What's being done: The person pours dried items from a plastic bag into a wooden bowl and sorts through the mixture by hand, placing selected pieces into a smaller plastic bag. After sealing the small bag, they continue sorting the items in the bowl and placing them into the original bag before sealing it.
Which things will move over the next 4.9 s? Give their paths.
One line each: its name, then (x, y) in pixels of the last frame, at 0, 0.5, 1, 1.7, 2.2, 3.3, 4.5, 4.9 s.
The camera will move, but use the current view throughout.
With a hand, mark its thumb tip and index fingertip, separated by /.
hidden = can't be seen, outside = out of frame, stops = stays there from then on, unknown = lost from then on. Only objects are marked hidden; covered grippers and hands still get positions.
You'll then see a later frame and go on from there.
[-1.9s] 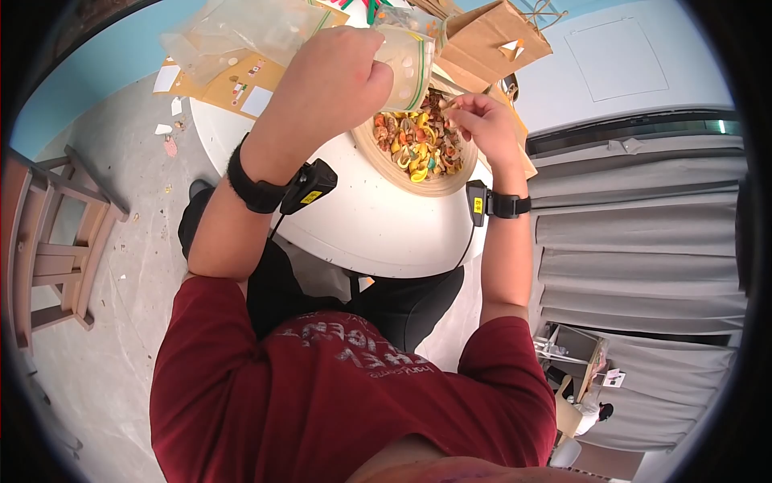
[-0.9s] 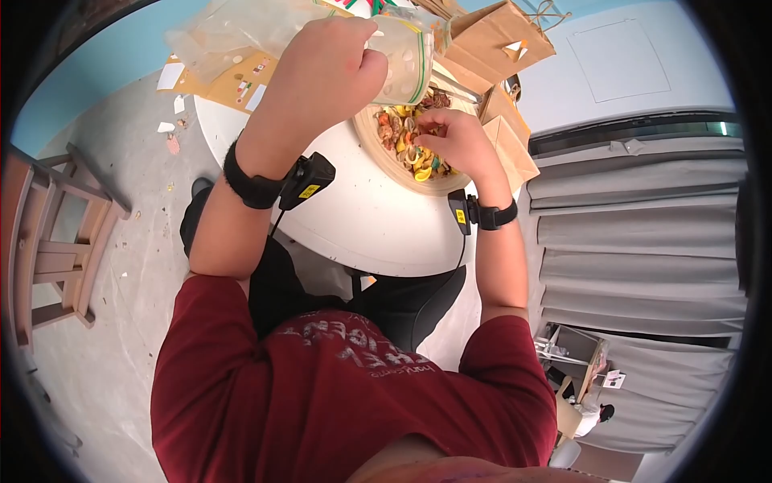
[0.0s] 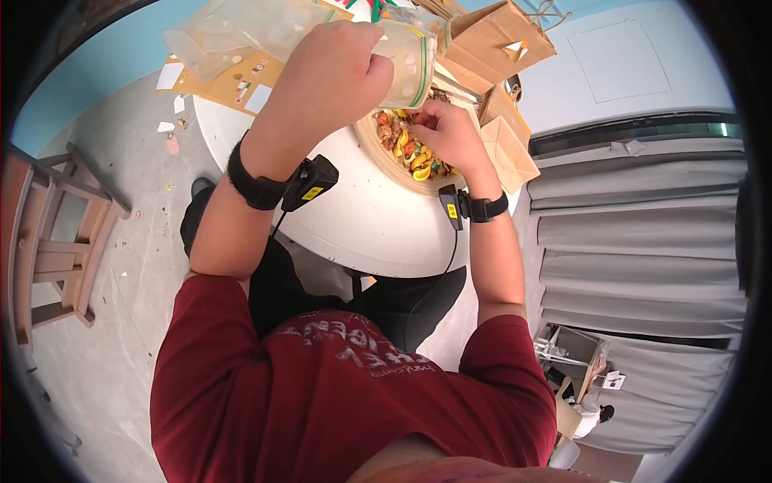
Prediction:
small clear zip bag with green-yellow seal: (398, 64) (399, 67) (404, 67) (407, 71) (394, 60) (398, 67) (538, 160) (538, 160)
left hand: (374, 57)/(377, 32) (375, 59)/(378, 36) (377, 60)/(371, 53) (383, 62)/(375, 55) (366, 51)/(367, 27) (373, 61)/(375, 34) (415, 163)/(432, 149) (418, 161)/(422, 154)
right hand: (414, 128)/(414, 121) (467, 83)/(473, 77) (418, 128)/(415, 115) (477, 75)/(492, 64) (393, 135)/(390, 124) (448, 78)/(452, 54) (499, 139)/(491, 138) (505, 140)/(497, 144)

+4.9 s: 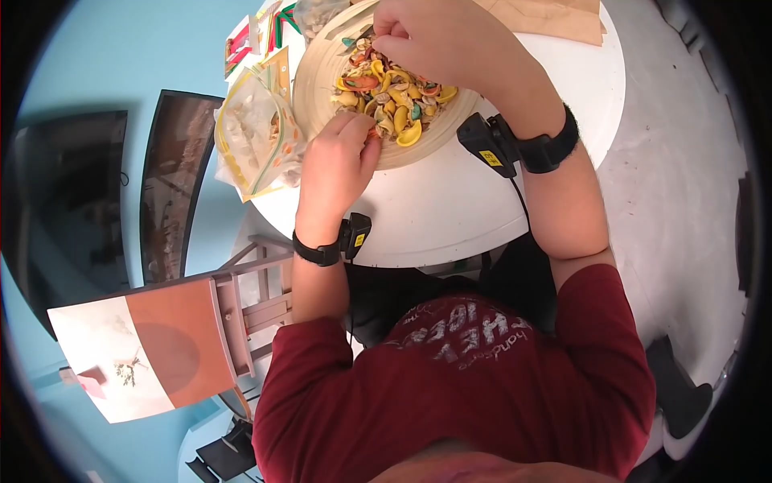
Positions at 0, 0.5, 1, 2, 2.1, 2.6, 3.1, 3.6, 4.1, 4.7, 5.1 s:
small orange and white dried piece: (374, 133) (294, 139) hidden hidden hidden hidden hidden hidden hidden hidden hidden
left hand: (374, 136)/(371, 125) (308, 135)/(293, 128) (316, 134)/(305, 118) (372, 134)/(365, 131) (365, 136)/(358, 134) (260, 142)/(257, 136) (347, 118)/(346, 109) (339, 119)/(334, 112) (340, 120)/(333, 102) (370, 99)/(367, 97) (374, 79)/(372, 77)
right hand: (389, 30)/(406, 35) (396, 33)/(411, 36) (399, 42)/(410, 42) (387, 70)/(394, 58) (387, 69)/(392, 57) (389, 72)/(393, 59) (392, 65)/(396, 51) (395, 64)/(398, 52) (406, 49)/(401, 47) (422, 51)/(413, 46) (405, 71)/(397, 64)

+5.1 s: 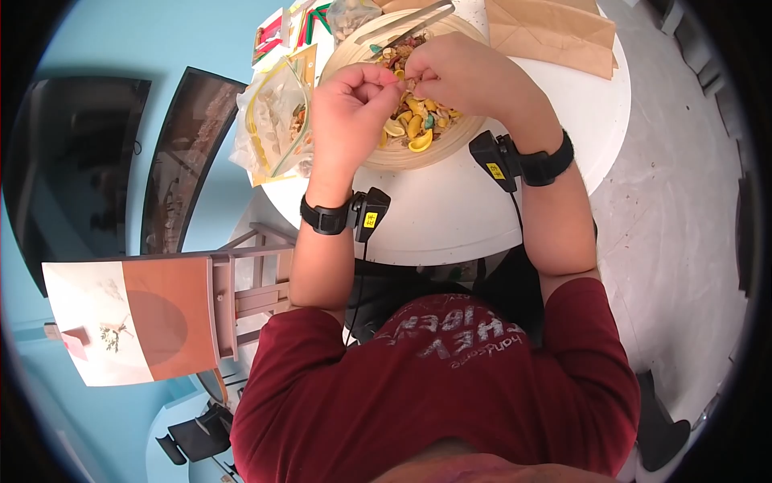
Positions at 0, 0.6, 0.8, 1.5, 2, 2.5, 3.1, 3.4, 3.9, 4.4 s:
left hand: (396, 87)/(394, 85) (411, 92)/(410, 85) (397, 84)/(397, 84) (394, 86)/(398, 80) (296, 89)/(288, 89) (317, 114)/(313, 113) (404, 60)/(408, 37) (405, 61)/(413, 37) (405, 69)/(421, 44) (405, 72)/(406, 55)
right hand: (425, 83)/(419, 77) (450, 54)/(450, 49) (438, 67)/(441, 62) (414, 84)/(418, 81) (410, 79)/(417, 70) (446, 38)/(451, 41) (452, 31)/(459, 37) (451, 34)/(458, 37) stops

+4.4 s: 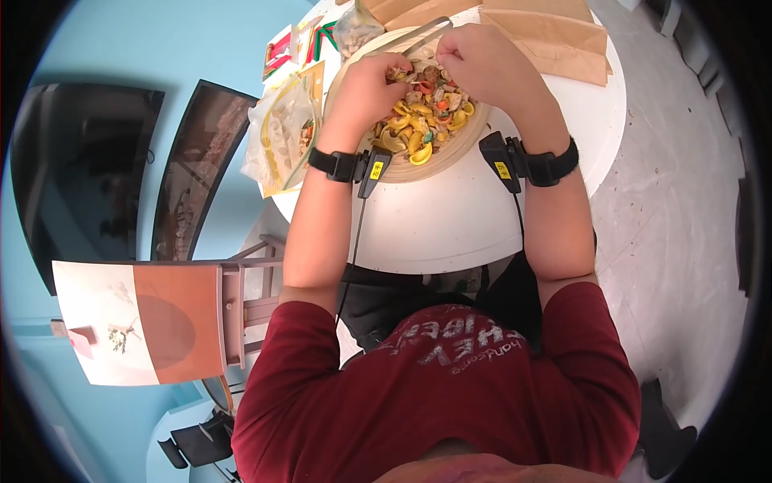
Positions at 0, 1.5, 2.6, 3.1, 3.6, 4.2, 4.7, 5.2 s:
bunch of pale and brown dried pieces: (396, 75) (375, 90) (382, 89) (313, 92) hidden hidden hidden hidden
yellow dried slice: hidden (382, 75) (392, 77) (400, 64) (406, 62) (398, 95) hidden hidden
left hand: (406, 88)/(407, 72) (361, 67)/(376, 65) (365, 77)/(381, 75) (292, 94)/(315, 77) (231, 135)/(264, 120) (320, 109)/(317, 90) (396, 82)/(392, 70) (407, 73)/(404, 55)
right hand: (441, 51)/(454, 52) (406, 84)/(399, 73) (409, 71)/(409, 67) (418, 61)/(420, 59) (423, 56)/(424, 55) (420, 61)/(415, 58) (447, 44)/(442, 44) (456, 35)/(450, 34)

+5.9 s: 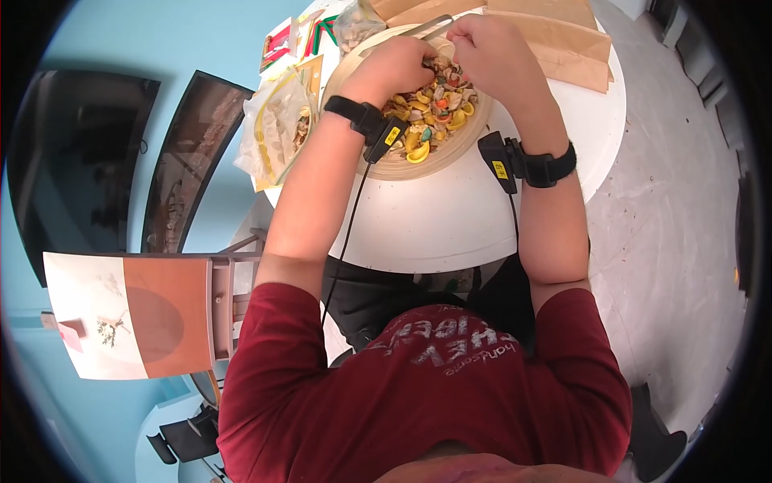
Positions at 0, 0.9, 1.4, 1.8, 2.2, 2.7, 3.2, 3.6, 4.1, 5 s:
small orange dried piece: hidden (429, 71) (408, 69) (380, 74) (398, 62) (410, 59) (371, 92) hidden hidden hidden
dark brown dried piece: hidden hidden hidden (365, 73) (294, 103) hidden hidden hidden hidden hidden
left hand: (429, 75)/(433, 57) (419, 67)/(413, 65) (397, 70)/(394, 66) (358, 78)/(358, 74) (287, 105)/(284, 101) (292, 114)/(284, 100) (369, 103)/(360, 90) (270, 127)/(265, 120) (373, 113)/(374, 102) (389, 106)/(380, 102)
right hand: (459, 33)/(456, 33) (454, 43)/(452, 43) (411, 72)/(411, 64) (387, 79)/(375, 64) (399, 65)/(395, 54) (412, 59)/(416, 57) (383, 89)/(382, 84) (416, 49)/(413, 47) (424, 47)/(426, 50) (448, 86)/(444, 80)

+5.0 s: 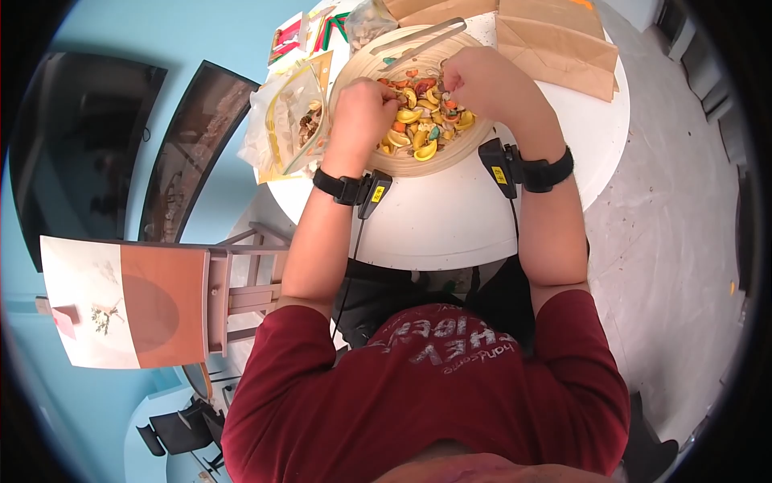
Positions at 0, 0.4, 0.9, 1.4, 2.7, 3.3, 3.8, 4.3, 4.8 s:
left hand: (399, 103)/(390, 99) (395, 102)/(392, 98) (400, 110)/(397, 110) (403, 104)/(406, 98) (294, 119)/(285, 116) (419, 133)/(411, 123) (439, 112)/(435, 102) (434, 114)/(431, 109) (432, 115)/(431, 109)
right hand: (458, 86)/(455, 81) (457, 90)/(456, 90) (452, 114)/(456, 106) (432, 100)/(436, 94) (460, 48)/(458, 46) (463, 87)/(461, 82) (462, 78)/(464, 72) (473, 78)/(473, 74) (472, 85)/(468, 81)

